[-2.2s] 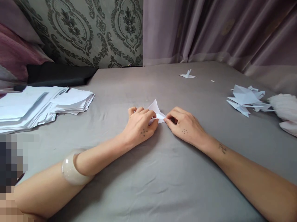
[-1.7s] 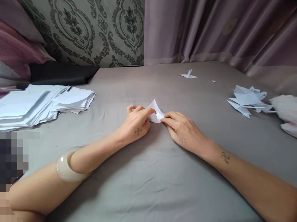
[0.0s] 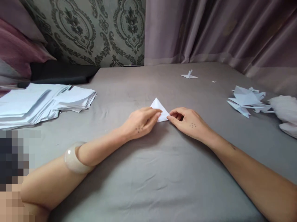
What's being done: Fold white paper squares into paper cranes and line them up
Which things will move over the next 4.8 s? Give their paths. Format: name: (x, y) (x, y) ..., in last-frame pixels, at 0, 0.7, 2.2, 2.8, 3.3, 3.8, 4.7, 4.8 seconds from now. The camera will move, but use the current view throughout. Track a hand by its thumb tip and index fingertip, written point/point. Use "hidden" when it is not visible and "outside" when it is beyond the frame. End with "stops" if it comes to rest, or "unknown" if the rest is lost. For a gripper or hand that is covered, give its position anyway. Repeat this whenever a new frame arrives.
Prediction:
left hand: (160, 116)/(163, 114) (156, 122)/(154, 123) (154, 116)/(155, 114) (153, 115)/(158, 110) (155, 117)/(160, 115) (160, 124)/(163, 123) (159, 119)/(159, 118) (159, 117)/(159, 114)
right hand: (170, 116)/(169, 118) (170, 120)/(168, 123) (170, 126)/(158, 121) (170, 127)/(161, 123) (172, 126)/(159, 124) (177, 128)/(172, 131) (166, 119)/(167, 116) (165, 119)/(166, 116)

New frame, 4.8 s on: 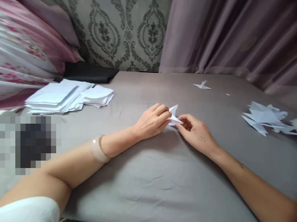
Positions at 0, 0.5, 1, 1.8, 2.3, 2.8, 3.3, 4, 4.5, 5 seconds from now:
partly folded white paper crane: (174, 117) (172, 121) (146, 107) (152, 119) (153, 120) (152, 125) (152, 125) (154, 116) (155, 122) (154, 119)
left hand: (171, 122)/(171, 119) (170, 120)/(170, 119) (138, 103)/(140, 107) (148, 115)/(148, 112) (151, 118)/(151, 115) (153, 121)/(149, 122) (153, 119)/(151, 117) (155, 123)/(147, 120) (156, 124)/(152, 121) (156, 123)/(150, 119)
right hand: (177, 125)/(177, 122) (172, 114)/(175, 116) (158, 111)/(160, 111) (160, 116)/(156, 113) (158, 117)/(156, 115) (155, 120)/(150, 119) (154, 120)/(151, 119) (156, 119)/(155, 117) (154, 121)/(157, 119) (154, 120)/(158, 120)

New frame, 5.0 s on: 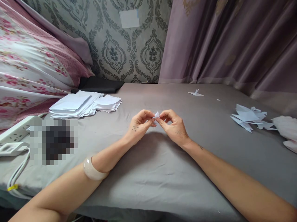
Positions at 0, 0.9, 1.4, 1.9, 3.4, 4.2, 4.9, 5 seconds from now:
partly folded white paper crane: (156, 117) (156, 117) (156, 116) (156, 117) (155, 122) (156, 122) (157, 126) (158, 125)
left hand: (158, 119)/(154, 118) (158, 120)/(155, 118) (157, 119)/(154, 117) (157, 119)/(156, 117) (157, 119)/(155, 120) (158, 119)/(156, 119) (161, 122)/(159, 125) (161, 123)/(159, 127)

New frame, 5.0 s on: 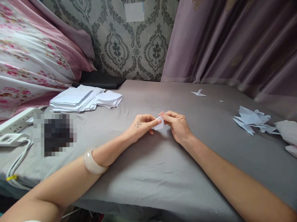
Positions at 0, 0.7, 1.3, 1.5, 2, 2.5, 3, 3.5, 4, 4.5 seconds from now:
partly folded white paper crane: (159, 123) (158, 118) (164, 115) stops
left hand: (163, 121)/(160, 125) (158, 115)/(157, 122) (162, 114)/(163, 117) (159, 116)/(165, 117) (162, 114)/(163, 116) (162, 115)/(161, 118) (163, 115)/(161, 117) (164, 117)/(166, 119) (157, 119)/(163, 121) (162, 115)/(161, 117)
right hand: (161, 113)/(162, 119) (159, 118)/(159, 120) (169, 117)/(163, 119) (172, 120)/(165, 119) (170, 116)/(167, 118) (169, 115)/(169, 119) (169, 116)/(169, 119) (170, 117)/(165, 116) (173, 121)/(167, 119) (174, 121)/(167, 121)

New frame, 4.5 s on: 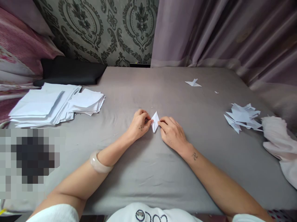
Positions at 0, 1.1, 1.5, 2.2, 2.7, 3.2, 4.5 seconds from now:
left hand: (151, 120)/(151, 122) (160, 121)/(158, 117) (154, 118)/(155, 119) (151, 127)/(155, 124) (152, 121)/(152, 123) (153, 121)/(152, 123) (150, 127)/(155, 127)
right hand: (164, 127)/(157, 126) (160, 120)/(161, 117) (161, 119)/(160, 113) (164, 128)/(159, 124) (161, 122)/(160, 124) (160, 121)/(161, 125) (163, 124)/(155, 120)

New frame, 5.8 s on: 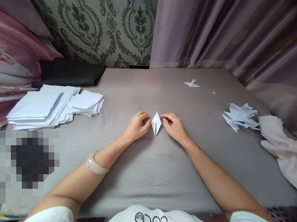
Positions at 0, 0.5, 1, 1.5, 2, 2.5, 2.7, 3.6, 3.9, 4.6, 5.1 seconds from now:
partly folded white paper crane: (156, 123) (156, 112) (159, 117) (158, 118) (155, 121) (151, 120) (151, 120) (152, 125) (153, 127) (154, 129) (153, 126)
left hand: (150, 121)/(152, 121) (152, 117)/(152, 118) (157, 123)/(156, 118) (156, 118)/(154, 114) (157, 122)/(158, 115) (152, 120)/(149, 117) (152, 120)/(151, 116) (156, 123)/(156, 122) (157, 125)/(155, 125) (158, 125)/(156, 126) (155, 122)/(155, 124)
right hand: (165, 120)/(159, 118) (166, 120)/(165, 116) (162, 118)/(161, 118) (161, 119)/(158, 118) (157, 123)/(157, 121) (152, 121)/(151, 117) (153, 121)/(152, 117) (155, 120)/(155, 118) (154, 121)/(154, 118) (156, 117)/(155, 122) (157, 115)/(152, 119)

